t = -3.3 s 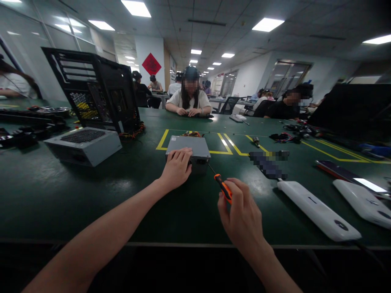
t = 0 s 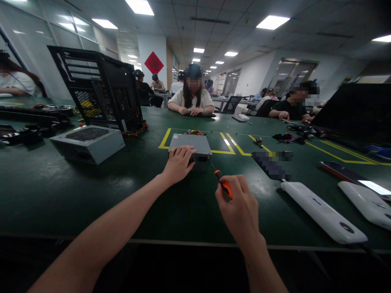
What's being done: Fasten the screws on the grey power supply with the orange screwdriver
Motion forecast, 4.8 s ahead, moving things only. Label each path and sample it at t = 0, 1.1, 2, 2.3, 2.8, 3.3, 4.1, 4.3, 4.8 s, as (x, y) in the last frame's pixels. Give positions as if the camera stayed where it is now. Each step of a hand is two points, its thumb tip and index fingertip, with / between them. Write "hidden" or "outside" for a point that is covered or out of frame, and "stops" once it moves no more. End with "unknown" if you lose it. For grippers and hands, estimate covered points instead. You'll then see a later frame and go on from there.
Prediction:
left hand: (192, 163)/(196, 153) (193, 163)/(196, 153) (193, 163)/(196, 152) (193, 163)/(196, 153) (193, 163)/(197, 153) (193, 163)/(196, 152) (193, 163)/(197, 152) (195, 165)/(202, 158) (198, 167)/(209, 163)

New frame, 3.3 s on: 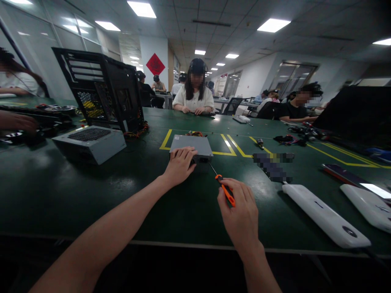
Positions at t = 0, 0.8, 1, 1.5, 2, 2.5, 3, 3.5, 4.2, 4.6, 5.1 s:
orange and black screwdriver: (221, 181) (221, 180) (221, 180) (222, 179) (224, 179) (222, 179) (227, 180) (222, 181) (223, 179) (223, 180) (210, 179)
left hand: (194, 164)/(198, 154) (194, 164)/(198, 153) (196, 167)/(203, 159) (199, 169)/(210, 164) (199, 168)/(211, 164) (200, 168)/(211, 164) (200, 168)/(212, 163) (196, 163)/(203, 154) (206, 165)/(200, 153) (206, 162)/(199, 154) (199, 164)/(200, 155)
right hand: (222, 189)/(220, 182) (225, 189)/(222, 181) (225, 189)/(223, 181) (226, 188)/(225, 181) (228, 188)/(226, 182) (227, 188)/(225, 183) (230, 189)/(229, 184) (226, 190)/(223, 185) (227, 189)/(224, 185) (225, 190)/(223, 185) (213, 188)/(209, 183)

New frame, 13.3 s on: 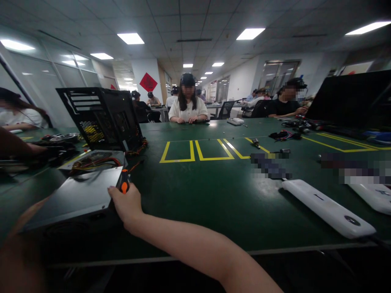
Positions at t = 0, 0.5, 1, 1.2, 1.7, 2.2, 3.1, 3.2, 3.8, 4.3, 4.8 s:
grey power supply: (76, 208) (106, 225) (184, 186) (195, 175) (201, 162) (198, 163) stops
orange and black screwdriver: (126, 184) (154, 190) (210, 168) (219, 158) (223, 147) (219, 149) (219, 148) (230, 140) (230, 173) (215, 193) (212, 195)
right hand: (110, 189)/(116, 188) (144, 202)/(145, 202) (205, 174)/(204, 176) (212, 165)/(211, 166) (217, 151)/(215, 152) (213, 153)/(211, 153) (217, 149)/(215, 155) (229, 143)/(223, 150) (233, 186)/(227, 183) (217, 204)/(217, 201) (214, 206)/(215, 207)

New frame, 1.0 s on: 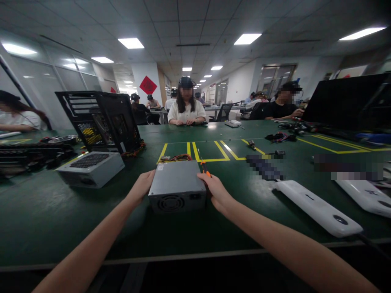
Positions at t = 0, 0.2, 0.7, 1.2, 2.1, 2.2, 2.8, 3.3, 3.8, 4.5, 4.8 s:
grey power supply: (178, 186) (189, 175) (196, 163) (194, 164) (192, 164) stops
orange and black screwdriver: (203, 168) (213, 159) (218, 149) (215, 151) (214, 150) (224, 142) (222, 174) (207, 193) (205, 195) stops
left hand: (161, 171)/(164, 176) (173, 161)/(175, 167) (181, 150)/(184, 155) (170, 153)/(173, 153) (179, 163)/(182, 161) (189, 177)/(191, 177) (190, 190)/(188, 188) (189, 167)/(189, 174) (188, 167)/(190, 171) (191, 169)/(192, 175) (193, 171)/(195, 176)
right hand: (198, 175)/(198, 177) (206, 166)/(205, 167) (212, 153)/(211, 154) (208, 154)/(207, 155) (211, 150)/(210, 156) (222, 144)/(217, 151) (223, 186)/(218, 183) (209, 203)/(209, 201) (206, 206)/(207, 207) (206, 206)/(207, 207) (209, 204)/(210, 207)

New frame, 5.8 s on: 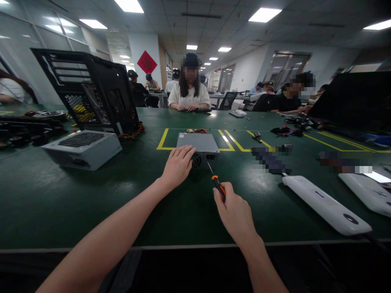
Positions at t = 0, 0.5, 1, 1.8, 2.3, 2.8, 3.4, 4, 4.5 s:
orange and black screwdriver: (216, 181) (215, 173) (207, 180) (208, 178) (206, 182) (202, 181) (202, 179) (202, 180) (206, 177)
right hand: (217, 189)/(219, 191) (219, 184)/(212, 180) (199, 206)/(199, 197) (204, 209)/(208, 190) (203, 212)/(203, 197) (201, 214)/(193, 195) (198, 211)/(199, 193) (199, 208)/(202, 197) (207, 203)/(205, 195)

